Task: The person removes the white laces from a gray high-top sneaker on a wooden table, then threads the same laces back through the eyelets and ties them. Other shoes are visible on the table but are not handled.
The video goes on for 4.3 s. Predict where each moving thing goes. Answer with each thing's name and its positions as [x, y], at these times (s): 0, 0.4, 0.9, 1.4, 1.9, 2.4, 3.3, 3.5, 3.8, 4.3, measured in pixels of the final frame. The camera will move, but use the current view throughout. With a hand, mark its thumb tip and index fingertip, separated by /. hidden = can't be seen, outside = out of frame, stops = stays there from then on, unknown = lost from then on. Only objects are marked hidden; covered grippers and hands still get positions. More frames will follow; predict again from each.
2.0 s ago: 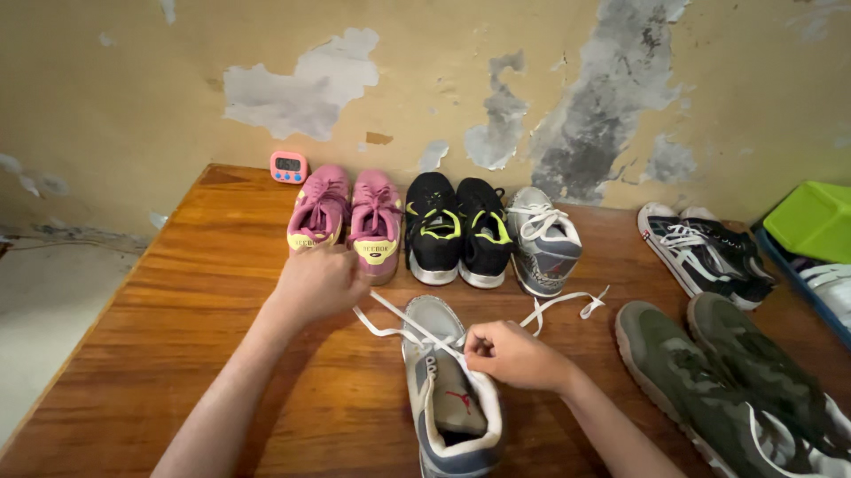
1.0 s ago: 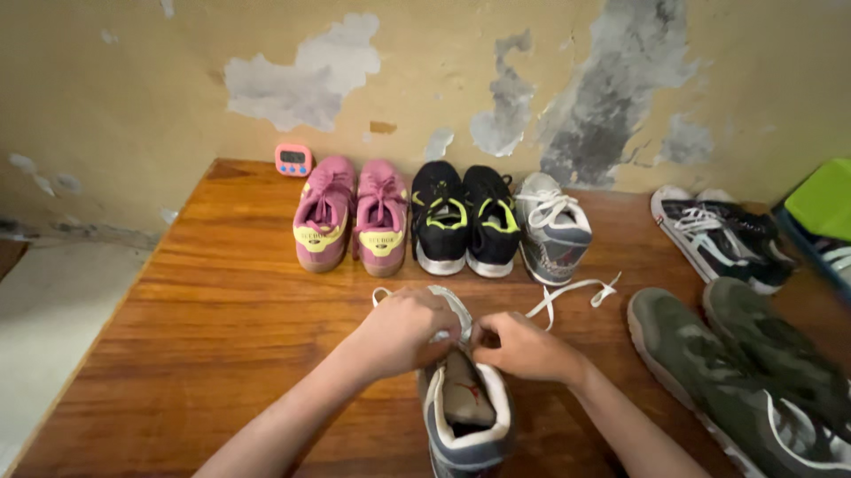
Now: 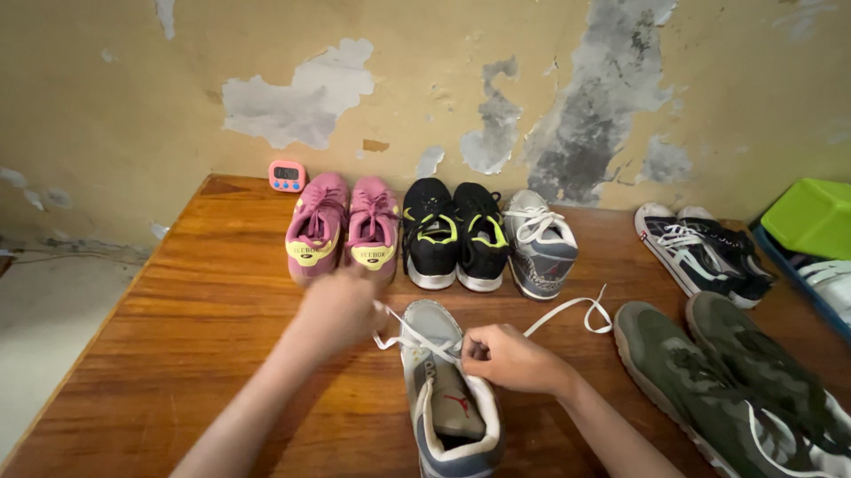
white shoelace: [418, 337] [445, 352] [431, 348] [398, 331] [393, 340] [446, 344] [443, 339] [446, 339] [450, 337] [438, 335]
left hand: [381, 305]/[366, 298] [439, 371]/[440, 353] [421, 351]/[414, 340] [351, 298]/[341, 294] [353, 286]/[346, 277] [446, 386]/[448, 376] [436, 379]/[426, 377] [438, 381]/[424, 376] [433, 380]/[425, 374] [433, 379]/[414, 377]
right hand: [465, 368]/[471, 367] [463, 370]/[467, 364] [464, 365]/[467, 363] [462, 364]/[466, 361] [440, 363]/[440, 351] [450, 363]/[435, 341] [447, 334]/[452, 332] [441, 350]/[443, 347] [453, 322]/[452, 338] [442, 353]/[435, 330]

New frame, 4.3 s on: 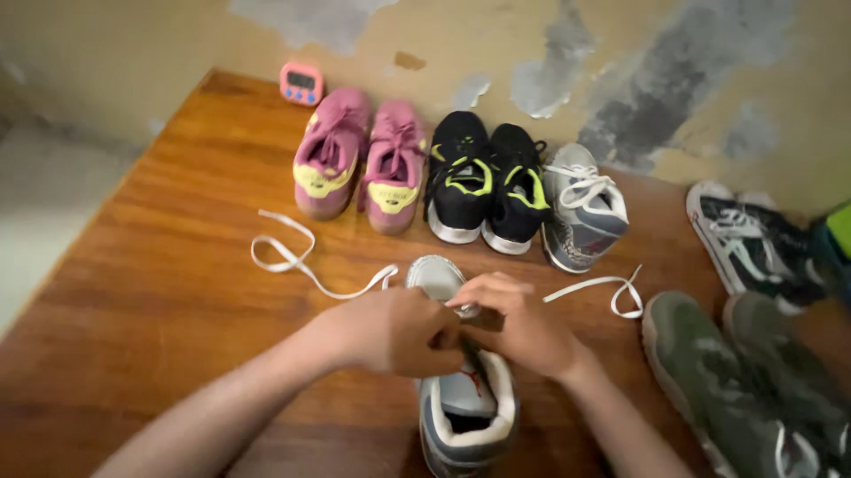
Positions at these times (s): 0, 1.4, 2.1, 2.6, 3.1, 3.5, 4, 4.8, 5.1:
gray high-top sneaker: [461, 374] [469, 392] [472, 387] [471, 392] [471, 391] [475, 388] [475, 389] [480, 395] [473, 396]
white shoelace: [463, 308] [488, 315] [491, 295] [535, 286] [589, 281] [548, 312] [565, 301] [570, 300] [551, 307]
left hand: [454, 362]/[432, 355] [459, 359]/[440, 355] [458, 359]/[436, 357] [458, 354]/[436, 355] [457, 352]/[435, 353] [461, 358]/[443, 357] [456, 356]/[434, 359] [456, 367]/[438, 360] [464, 359]/[459, 355]
right hand: [464, 328]/[459, 301] [511, 308]/[505, 300] [471, 337]/[461, 314] [572, 249]/[570, 246] [722, 239]/[719, 234] [552, 287]/[551, 259] [482, 321]/[482, 314] [513, 345]/[498, 342] [555, 299]/[547, 290]

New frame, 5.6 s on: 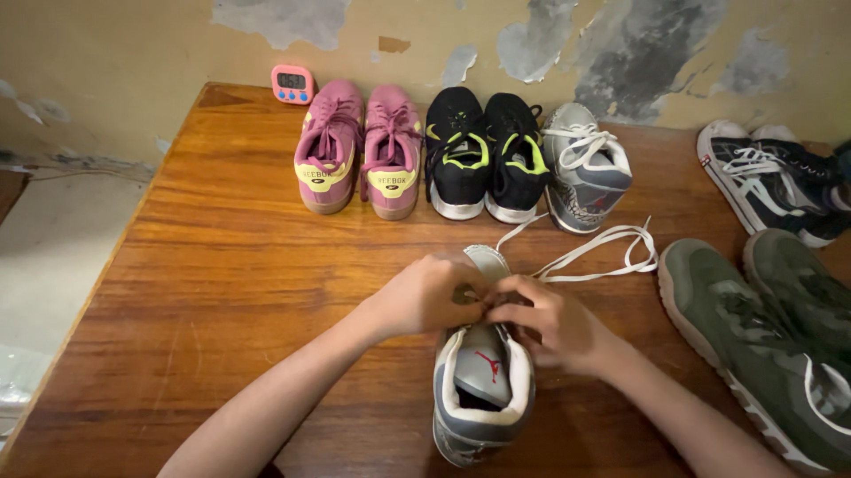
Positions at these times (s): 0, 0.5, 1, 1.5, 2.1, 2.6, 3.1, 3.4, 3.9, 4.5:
white shoelace: [572, 258] [572, 258] [577, 265] [553, 276] [556, 280] [516, 269] [522, 275] [486, 279] [508, 276] [490, 272]
left hand: [479, 312]/[483, 300] [477, 300]/[474, 297] [487, 323]/[491, 311] [430, 258]/[423, 253] [469, 303]/[472, 284] [415, 235]/[412, 221] [482, 303]/[476, 291] [390, 200]/[382, 197] [487, 311]/[493, 288] [437, 255]/[427, 253]
right hand: [516, 335]/[492, 319] [505, 338]/[513, 321] stops

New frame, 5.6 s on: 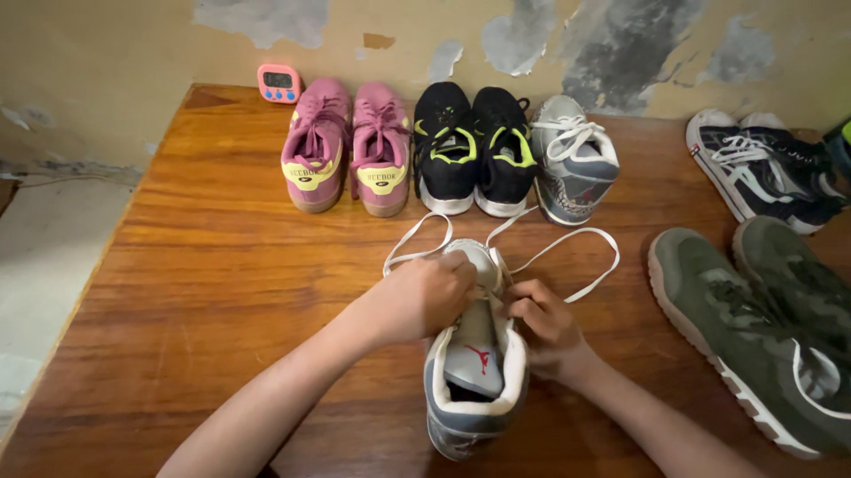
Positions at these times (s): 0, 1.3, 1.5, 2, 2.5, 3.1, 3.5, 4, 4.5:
white shoelace: [489, 263] [458, 262] [455, 259] [458, 264] [424, 251] [404, 243] [395, 257] stops
left hand: [470, 300]/[461, 288] [445, 259]/[430, 266] [440, 260]/[417, 258] [476, 310]/[476, 285] [379, 195]/[366, 180] [314, 157]/[308, 153] [316, 165]/[300, 139] [407, 218]/[401, 205] [412, 222]/[403, 188]

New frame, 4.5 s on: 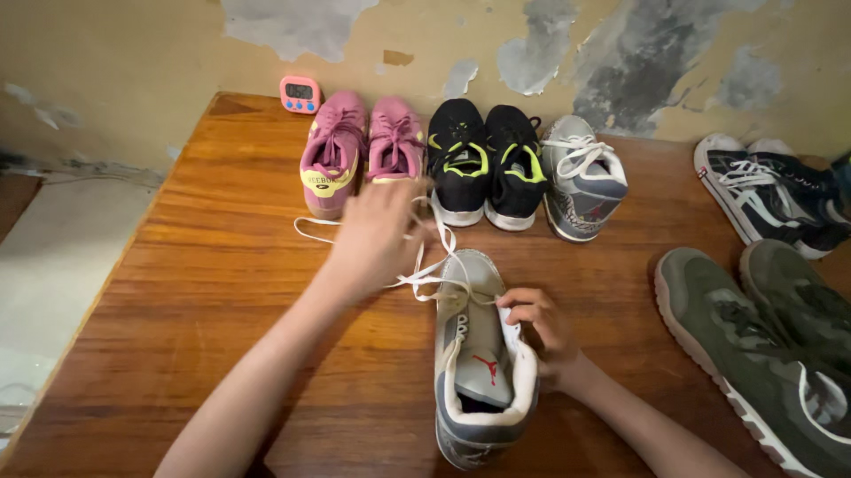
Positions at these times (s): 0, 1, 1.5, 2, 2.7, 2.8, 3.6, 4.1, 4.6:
gray high-top sneaker: [483, 360] [479, 360] [480, 362] [494, 368] [499, 374] [501, 372] [500, 372] [502, 368] [505, 365]
white shoelace: [415, 259] [399, 249] [390, 248] [242, 276] [259, 301] [260, 301] [256, 296] [255, 298] [234, 283]
left hand: [428, 229]/[421, 197] [442, 277]/[434, 267] [406, 293]/[406, 283] [52, 257]/[35, 263] [467, 327]/[451, 321] [455, 340]/[441, 341] [348, 240]/[332, 208] [442, 309]/[437, 299] [186, 190]/[192, 196]
right hand: [502, 342]/[511, 318] [510, 312]/[502, 310] [490, 319]/[505, 322] [497, 332]/[520, 324] [502, 338]/[516, 325] [499, 335]/[516, 327] [502, 334]/[515, 326] [504, 331]/[520, 323] [508, 331]/[521, 324]

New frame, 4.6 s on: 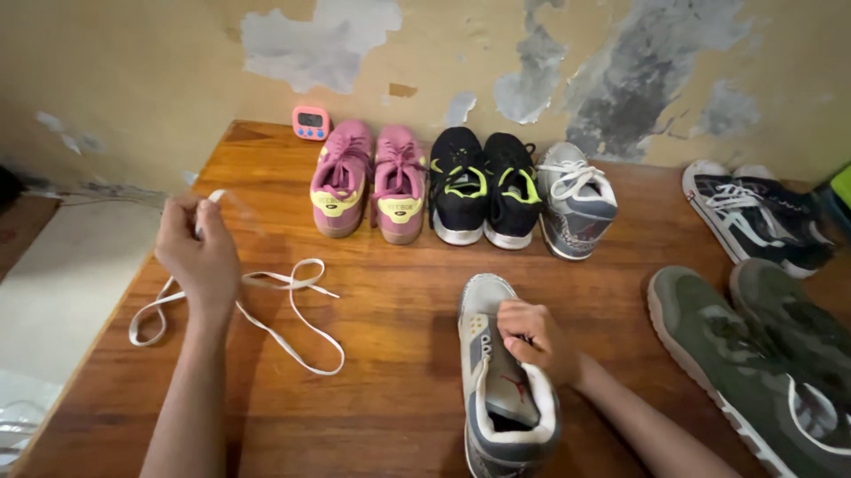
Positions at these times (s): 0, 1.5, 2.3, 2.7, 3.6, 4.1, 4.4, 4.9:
white shoelace: [246, 295] [312, 284] [319, 283] [322, 285] [322, 284] [316, 286] stops
left hand: [206, 206]/[212, 211] [458, 309]/[463, 288] [461, 318]/[459, 305] [457, 318]/[459, 308] [455, 319]/[463, 307] [450, 326]/[467, 308] [455, 320]/[460, 306] [460, 320]/[458, 312]
right hand: [510, 345]/[522, 339] [493, 331]/[491, 321] stops

